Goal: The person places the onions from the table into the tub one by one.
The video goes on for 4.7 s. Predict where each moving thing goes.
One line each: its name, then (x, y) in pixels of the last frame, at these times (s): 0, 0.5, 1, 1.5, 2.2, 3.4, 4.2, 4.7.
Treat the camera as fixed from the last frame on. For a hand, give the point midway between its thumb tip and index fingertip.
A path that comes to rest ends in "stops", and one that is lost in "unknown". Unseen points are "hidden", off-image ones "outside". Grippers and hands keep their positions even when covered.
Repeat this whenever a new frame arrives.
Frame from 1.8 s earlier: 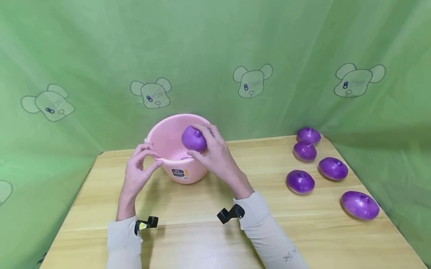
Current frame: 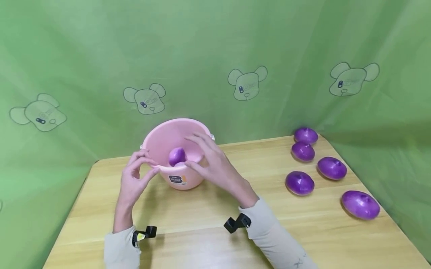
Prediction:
right hand: (198, 149) (225, 151) (244, 150) (259, 144) (275, 141) (294, 145) (300, 156) (298, 163)

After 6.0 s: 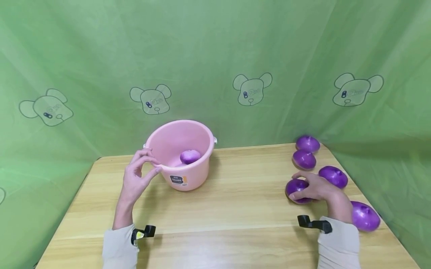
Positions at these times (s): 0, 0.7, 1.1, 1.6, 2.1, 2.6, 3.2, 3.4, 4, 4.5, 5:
purple onion: (299, 191) (299, 191) (298, 189) (299, 185) (299, 180) (299, 174) (299, 169) (299, 168) (299, 161) (298, 157) (296, 153)
right hand: (302, 185) (301, 186) (301, 184) (301, 181) (300, 177) (301, 170) (302, 165) (303, 163) (303, 157) (302, 154) (302, 150)

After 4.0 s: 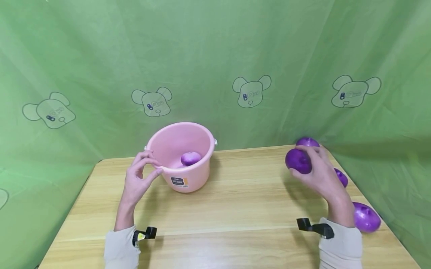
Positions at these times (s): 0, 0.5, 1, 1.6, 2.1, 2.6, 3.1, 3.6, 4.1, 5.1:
purple onion: (298, 161) (297, 158) (296, 153) (292, 148) (286, 145) (279, 140) (269, 137) (261, 137) (257, 137) (247, 132)
right hand: (303, 158) (302, 155) (301, 151) (299, 147) (292, 144) (284, 139) (275, 137) (267, 137) (263, 137) (254, 133)

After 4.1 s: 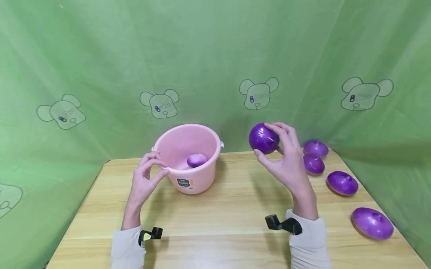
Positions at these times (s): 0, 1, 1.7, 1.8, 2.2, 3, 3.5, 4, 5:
purple onion: (264, 139) (253, 134) (244, 134) (243, 134) (240, 134) (232, 137) (226, 139) (221, 141) (211, 143)
right hand: (270, 139) (261, 136) (253, 136) (252, 136) (251, 137) (244, 139) (239, 141) (232, 143) (222, 146)

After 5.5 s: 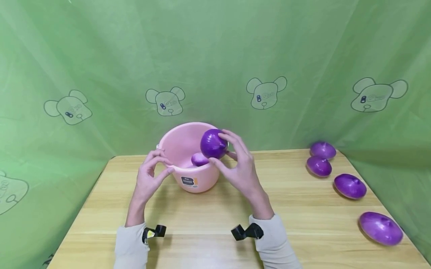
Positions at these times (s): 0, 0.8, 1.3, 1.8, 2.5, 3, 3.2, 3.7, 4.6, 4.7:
purple onion: (214, 144) (185, 162) stops
right hand: (225, 147) (221, 150) (221, 153) (228, 153) (245, 147) (262, 144) (268, 145) (276, 148) (300, 161) (303, 163)

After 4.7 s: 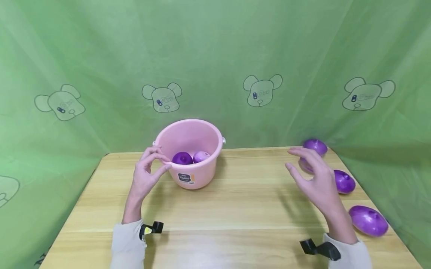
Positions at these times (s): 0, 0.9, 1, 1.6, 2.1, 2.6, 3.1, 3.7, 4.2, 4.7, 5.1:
purple onion: (368, 220) (368, 220) (368, 220) (368, 220) (368, 220) (368, 220) (368, 220) (368, 220) (362, 218) stops
right hand: (297, 159) (310, 165) (313, 165) (331, 166) (345, 170) (351, 176) (357, 185) (360, 197) (363, 206) stops

